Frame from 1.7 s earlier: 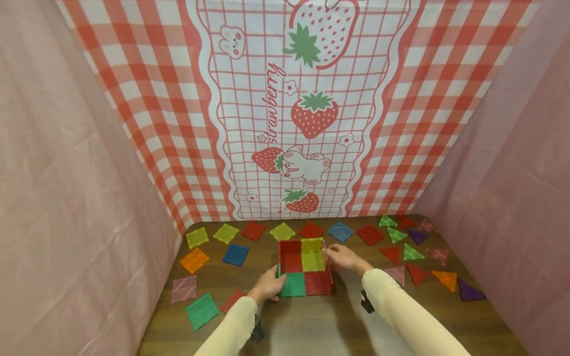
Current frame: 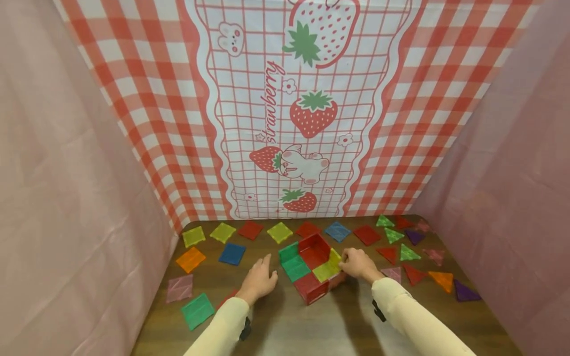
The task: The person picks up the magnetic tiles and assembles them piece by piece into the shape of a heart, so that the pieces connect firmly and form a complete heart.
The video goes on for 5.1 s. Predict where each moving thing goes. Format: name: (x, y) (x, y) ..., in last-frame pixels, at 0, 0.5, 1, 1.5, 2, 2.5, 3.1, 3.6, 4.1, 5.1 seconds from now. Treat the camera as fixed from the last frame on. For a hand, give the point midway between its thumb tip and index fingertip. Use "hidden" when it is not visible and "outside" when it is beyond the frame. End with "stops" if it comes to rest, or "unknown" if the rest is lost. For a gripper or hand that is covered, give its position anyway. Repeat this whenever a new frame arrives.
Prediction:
red square tile: (318, 293) (318, 293) (318, 293) (318, 293) (318, 293) (318, 293) (318, 293) (318, 293) (308, 289) (306, 290)
red square tile: (228, 299) (236, 300) (244, 301) (252, 297) (273, 277) (281, 274) (285, 271) (287, 270) (285, 261) (284, 260)
left hand: (278, 263) (259, 299) (251, 300) (257, 295) (278, 262) (286, 260) (289, 258) (288, 257) (288, 252) (222, 310)

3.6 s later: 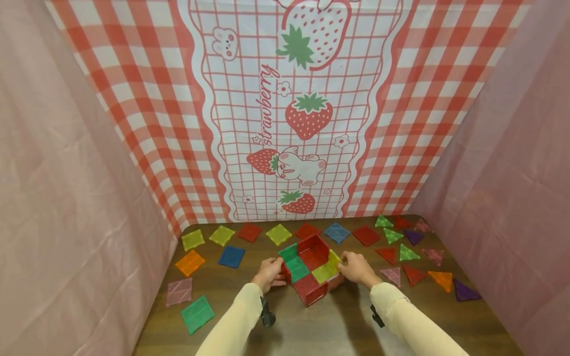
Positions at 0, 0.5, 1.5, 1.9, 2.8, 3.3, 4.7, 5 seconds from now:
red square tile: (317, 295) (307, 291) (306, 292) (306, 292) (306, 292) (306, 292) (304, 293) (298, 296)
red square tile: (286, 272) (284, 263) stops
green square tile: (198, 314) (198, 314) (198, 311) (203, 313) (251, 294) (274, 284) (289, 286) (282, 282)
left hand: (287, 259) (287, 253) (221, 313) (221, 313) (261, 279) (282, 268) (293, 271) (291, 272)
right hand: (344, 264) (342, 266) (343, 269) (342, 271) (342, 272) (342, 271) (340, 269) (337, 278)

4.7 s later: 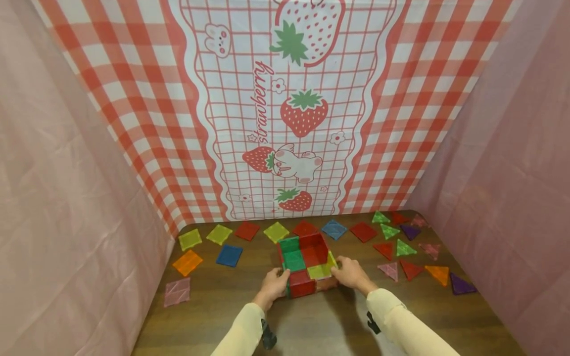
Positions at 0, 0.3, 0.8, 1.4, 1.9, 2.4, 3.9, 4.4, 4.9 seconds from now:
pink square tile: (177, 292) (177, 292) (177, 292) (176, 292) (178, 289) (186, 292) (294, 251) stops
left hand: (291, 268) (289, 269) (287, 270) (201, 282) (192, 291) (196, 293) (296, 254) stops
right hand: (338, 265) (335, 274) stops

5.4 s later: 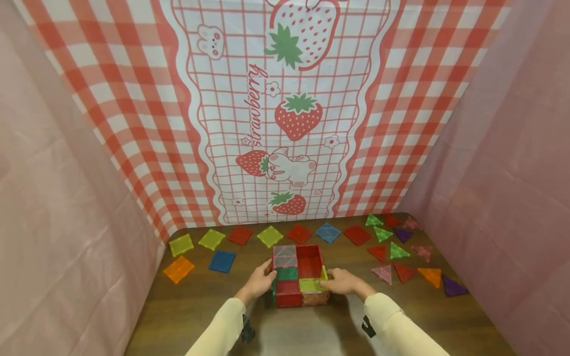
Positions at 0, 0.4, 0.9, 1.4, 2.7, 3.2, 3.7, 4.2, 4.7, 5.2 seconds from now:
red square tile: (357, 235) (357, 235) (355, 233) (347, 246) (342, 251) (320, 236) (308, 254) stops
right hand: (326, 278) (349, 238) (355, 240) (351, 260) (348, 250) (324, 236) (311, 253) stops

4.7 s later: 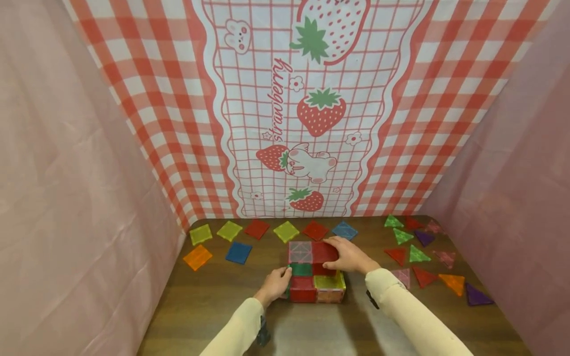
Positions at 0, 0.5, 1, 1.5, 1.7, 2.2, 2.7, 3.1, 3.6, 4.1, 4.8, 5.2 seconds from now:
orange square tile: (198, 257) (198, 257) (198, 257) (197, 258) (197, 263) (199, 266) (209, 260) (265, 253) (304, 275) stops
left hand: (296, 266) (296, 267) (263, 264) (200, 273) (202, 275) (205, 270) (214, 263) (269, 259) (305, 279) stops

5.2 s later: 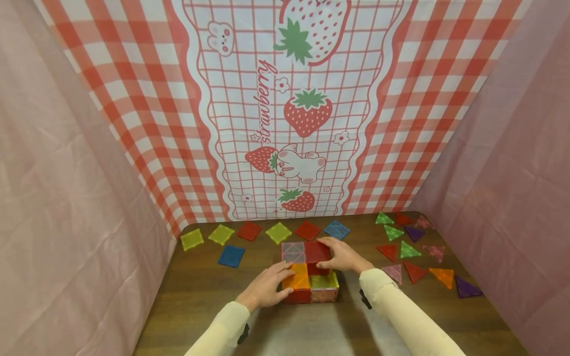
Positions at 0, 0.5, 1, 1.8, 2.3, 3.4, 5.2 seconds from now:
multicolored magnetic tile box: (309, 272) (309, 272) (309, 272) (309, 272) (309, 272) (308, 272) (193, 298)
red square tile: (298, 297) (298, 297) (298, 297) (298, 297) (298, 297) (299, 297) (177, 330)
pink square tile: (293, 252) (293, 252) (293, 252) (293, 252) (293, 252) (294, 252) (180, 279)
red square tile: (317, 251) (317, 251) (317, 251) (317, 251) (317, 251) (316, 252) (207, 277)
orange square tile: (296, 276) (296, 276) (296, 276) (296, 276) hidden (298, 276) (179, 307)
dark blue square tile: (232, 256) (231, 254) (233, 256) (267, 245) (322, 273) (322, 276) (202, 305)
left hand: (299, 280) (254, 258) (238, 260) (268, 253) (318, 277) (302, 261) (177, 285)
right hand: (322, 250) (332, 252) (332, 253) (332, 254) (333, 251) (333, 253) (224, 287)

